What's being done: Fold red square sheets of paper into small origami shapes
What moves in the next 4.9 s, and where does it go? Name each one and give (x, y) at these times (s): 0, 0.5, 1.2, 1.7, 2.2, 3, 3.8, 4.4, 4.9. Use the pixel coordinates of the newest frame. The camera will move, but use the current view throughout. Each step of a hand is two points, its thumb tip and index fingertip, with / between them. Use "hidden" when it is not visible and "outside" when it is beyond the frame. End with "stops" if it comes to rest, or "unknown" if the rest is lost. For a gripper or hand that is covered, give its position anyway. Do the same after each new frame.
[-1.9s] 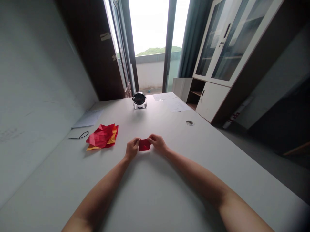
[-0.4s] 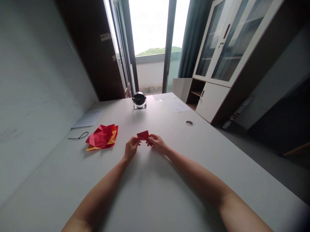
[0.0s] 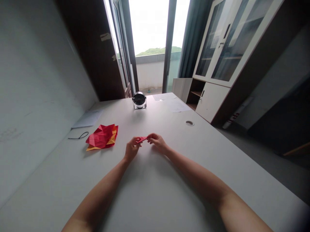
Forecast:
red origami paper boat: (141, 139) (143, 137) (143, 140) (142, 143) (143, 144) (143, 146) (143, 143) stops
right hand: (149, 139)/(148, 138) (148, 138)/(148, 139) (146, 141)/(146, 139) (146, 143)/(146, 143) (146, 142)/(146, 144) (145, 144)/(146, 146) (148, 139)/(149, 142) (147, 139)/(148, 142) (147, 142)/(146, 142)

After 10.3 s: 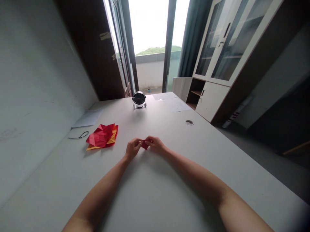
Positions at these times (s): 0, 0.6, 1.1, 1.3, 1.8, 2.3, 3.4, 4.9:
red origami paper boat: (145, 144) (144, 144) (142, 140) (141, 138) (140, 139) (141, 140) (142, 140) (148, 138)
left hand: (142, 143)/(143, 142) (141, 142)/(142, 142) (135, 138)/(136, 138) (132, 137)/(133, 137) (134, 138)/(135, 138) (138, 138)/(137, 134) (142, 142)/(143, 142) (145, 145)/(146, 146)
right hand: (146, 142)/(145, 143) (146, 141)/(147, 143) (150, 140)/(149, 140) (151, 140)/(150, 140) (148, 142)/(146, 139) (147, 143)/(147, 144) (148, 139)/(147, 136) (148, 137)/(149, 139)

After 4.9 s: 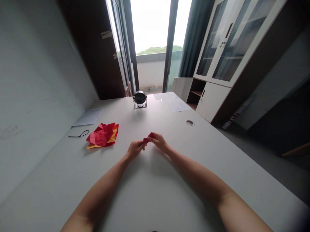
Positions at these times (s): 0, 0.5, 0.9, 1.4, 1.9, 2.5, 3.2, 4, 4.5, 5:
red origami paper boat: (148, 138) (145, 138) (142, 138) (167, 119) (176, 123) stops
creased red square paper sheet: (102, 135) (102, 135) (102, 135) (102, 135) (102, 135) (102, 135) (101, 134) (143, 134) (147, 141) (147, 141)
left hand: (146, 144)/(147, 146) (140, 139)/(141, 140) (135, 136)/(139, 141) (136, 137)/(138, 142) (136, 137)/(138, 142) (115, 134)/(115, 132) (116, 136)/(114, 132) (147, 149)/(151, 149) (144, 145)/(146, 140) (140, 144)/(140, 137)
right hand: (149, 137)/(150, 139) (150, 136)/(151, 138) (150, 138)/(150, 141) (171, 124)/(170, 126) (181, 124)/(181, 125) (176, 128)/(176, 126) (177, 127)/(177, 126) (164, 128)/(162, 128) (152, 145)/(149, 134) (151, 145)/(149, 135)

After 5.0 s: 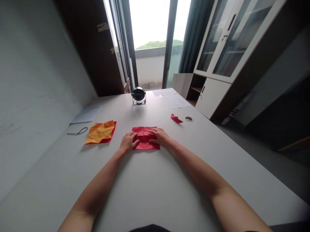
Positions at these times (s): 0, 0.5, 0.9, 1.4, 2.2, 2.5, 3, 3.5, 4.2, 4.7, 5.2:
left hand: (138, 140)/(138, 134) (134, 137)/(135, 137) (135, 137)/(135, 135) (132, 134)/(131, 133) (138, 140)/(138, 136) (137, 139)/(135, 129) (141, 142)/(144, 138) (145, 145)/(145, 136) (142, 142)/(140, 134) (140, 142)/(141, 139) (140, 146)/(146, 137)
right hand: (150, 142)/(148, 131) (153, 135)/(152, 135) (153, 131)/(152, 132) (153, 132)/(151, 129) (147, 142)/(143, 139) (148, 141)/(143, 138) (149, 139)/(146, 136) (149, 139)/(146, 133) (153, 133)/(153, 127) (152, 136)/(151, 128) (151, 134)/(150, 127)

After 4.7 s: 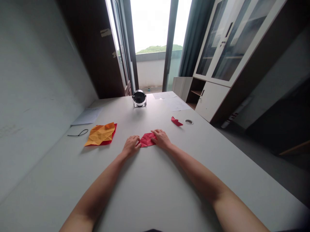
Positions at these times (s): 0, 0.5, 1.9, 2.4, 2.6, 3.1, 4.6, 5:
creased red square paper sheet: (148, 139) (147, 142) (142, 144) (143, 147) (142, 148) (138, 141) (144, 136) (147, 138)
left hand: (140, 144)/(142, 141) (141, 148)/(146, 139) (141, 140)/(142, 138) (143, 142)/(143, 145) (142, 141)/(143, 143) (135, 135)/(136, 139) (136, 136)/(136, 137) (138, 138)/(140, 138)
right hand: (152, 138)/(151, 131) (152, 137)/(150, 130) (147, 140)/(146, 142) (146, 142)/(146, 144) (146, 143)/(146, 145) (150, 136)/(151, 140) (148, 136)/(148, 137) (148, 137)/(148, 131)

